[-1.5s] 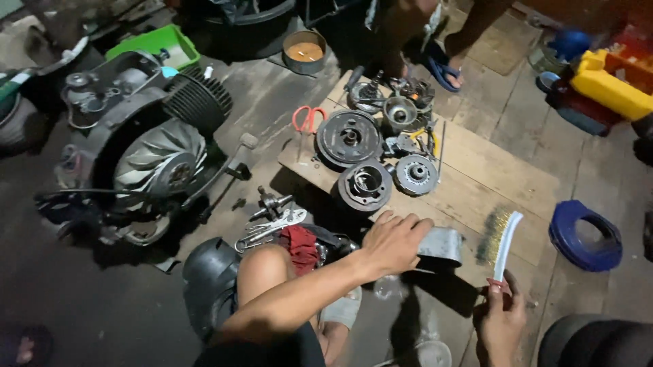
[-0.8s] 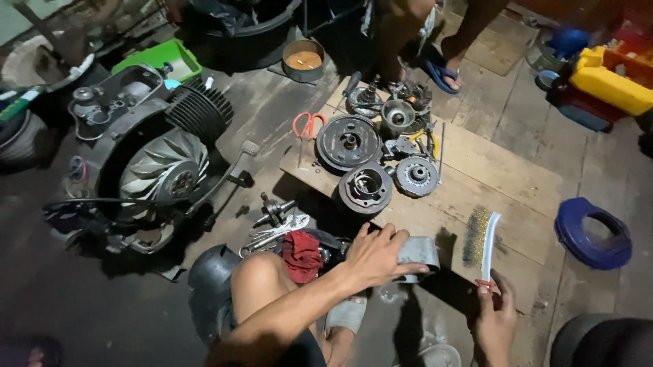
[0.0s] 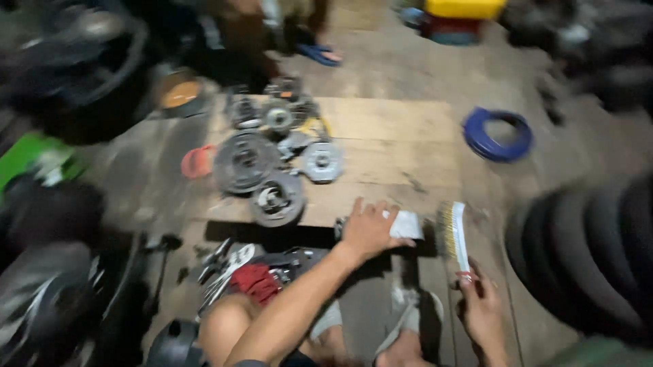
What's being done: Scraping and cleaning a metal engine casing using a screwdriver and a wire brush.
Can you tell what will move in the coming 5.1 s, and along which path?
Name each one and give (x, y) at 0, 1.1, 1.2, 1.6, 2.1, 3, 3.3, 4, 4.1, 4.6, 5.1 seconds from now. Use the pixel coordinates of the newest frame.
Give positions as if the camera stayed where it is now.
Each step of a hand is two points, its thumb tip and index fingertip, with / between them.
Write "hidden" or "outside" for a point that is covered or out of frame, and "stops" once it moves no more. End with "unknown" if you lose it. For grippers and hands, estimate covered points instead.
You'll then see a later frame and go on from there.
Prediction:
wire brush with red handle: (458, 243) (456, 212) (457, 226) (440, 200) (438, 208) (441, 197) (479, 257) (456, 241) (465, 261) (460, 278) (469, 257)
grey metal engine casing: (386, 225) (389, 220) (388, 220) (389, 222) (390, 223) (388, 224) (387, 220) (393, 220) (392, 221) (413, 214) (416, 223)
left hand: (411, 244)/(393, 207) (392, 234)/(399, 207) (392, 233)/(400, 207) (395, 232)/(401, 207) (394, 222)/(402, 206) (396, 224)/(402, 209) (396, 217)/(400, 205) (397, 223)/(406, 203) (401, 232)/(404, 205) (415, 210)/(425, 196) (418, 222)/(429, 206)
right hand: (466, 284)/(469, 262) (463, 243)/(461, 228) (468, 258)/(464, 244) (450, 228)/(448, 213) (451, 241)/(450, 224) (450, 223)/(450, 211) (490, 294)/(490, 291) (462, 275)/(464, 261) (472, 295)/(473, 280) (463, 314)/(463, 295) (479, 294)/(473, 281)

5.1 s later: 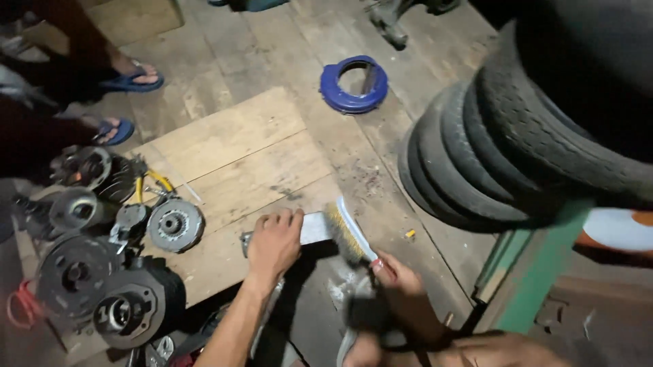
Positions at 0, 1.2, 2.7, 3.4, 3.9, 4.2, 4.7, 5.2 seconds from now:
wire brush with red handle: (356, 236) (376, 214) (370, 204) (460, 109) (400, 162) (430, 109) (472, 119) (396, 209)
grey metal engine casing: (291, 232) (290, 232) (290, 234) (261, 291) (242, 302) (240, 307) (260, 326) (279, 320)
left hand: (293, 230)/(295, 208) (296, 225)/(296, 208) (294, 228)/(296, 210) (252, 284)/(241, 261) (229, 297)/(229, 271) (237, 316)/(219, 277) (257, 322)/(249, 295) (278, 323)/(268, 293)
right hand: (377, 269)/(371, 255) (399, 248)/(400, 236) (389, 239)/(387, 229) (464, 160)/(469, 144) (423, 196)/(431, 194) (433, 153)/(437, 152) (452, 166)/(455, 171) (422, 227)/(441, 230)

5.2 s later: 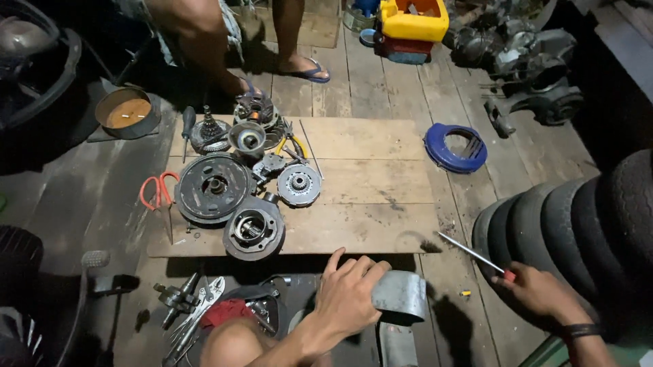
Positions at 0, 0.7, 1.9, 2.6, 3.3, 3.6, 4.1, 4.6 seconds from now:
wire brush with red handle: (475, 256) (480, 240) (446, 248) (453, 249) (458, 235) (455, 237) (518, 199) (456, 246)
grey metal engine casing: (386, 294) (373, 281) (379, 302) (371, 290) (359, 279) (359, 277) (361, 280) (369, 291)
left hand: (380, 297)/(386, 267) (370, 290)/(374, 255) (370, 310)/(377, 277) (369, 297)/(370, 268) (358, 289)/(351, 259) (355, 286)/(350, 256) (360, 288)/(355, 258) (365, 294)/(359, 272)
right hand: (498, 280)/(513, 291) (499, 270)/(506, 271) (471, 272)/(480, 270) (478, 275)/(487, 273) (481, 262)/(492, 263) (478, 262)/(489, 263) (525, 228)/(528, 228) (482, 271)/(490, 273)

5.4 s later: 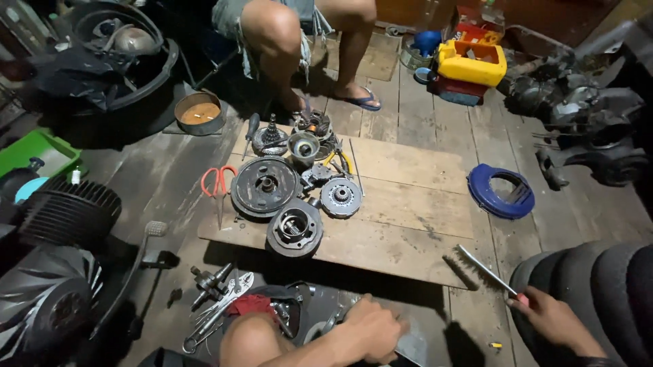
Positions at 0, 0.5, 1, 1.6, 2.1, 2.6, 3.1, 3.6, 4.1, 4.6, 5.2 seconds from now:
wire brush with red handle: (489, 274) (539, 242) (620, 279) (520, 294) (527, 295) (529, 293) (526, 289) (533, 287) (529, 287) (529, 288) (541, 295)
grey metal engine casing: (393, 342) (393, 351) (385, 347) (381, 353) (385, 343) (386, 342) (381, 345) (384, 350) (383, 350) (385, 354) (392, 363)
left hand: (390, 353)/(394, 329) (386, 354)/(390, 328) (380, 349)/(381, 322) (378, 356)/(386, 330) (374, 348)/(384, 322) (377, 346)/(384, 319) (373, 352)/(379, 321) (377, 333)/(378, 327) (375, 335)/(377, 331) (379, 352)/(381, 332) outside/(386, 338)
right hand: (514, 304)/(522, 305) (549, 281)/(546, 286) (604, 306)/(616, 298) (547, 325)/(556, 346) (552, 325)/(561, 336) (551, 324)/(558, 339) (548, 317)/(555, 332) (548, 315)/(556, 321) (551, 321)/(553, 317) (550, 321)/(553, 312) (565, 327)/(567, 326)

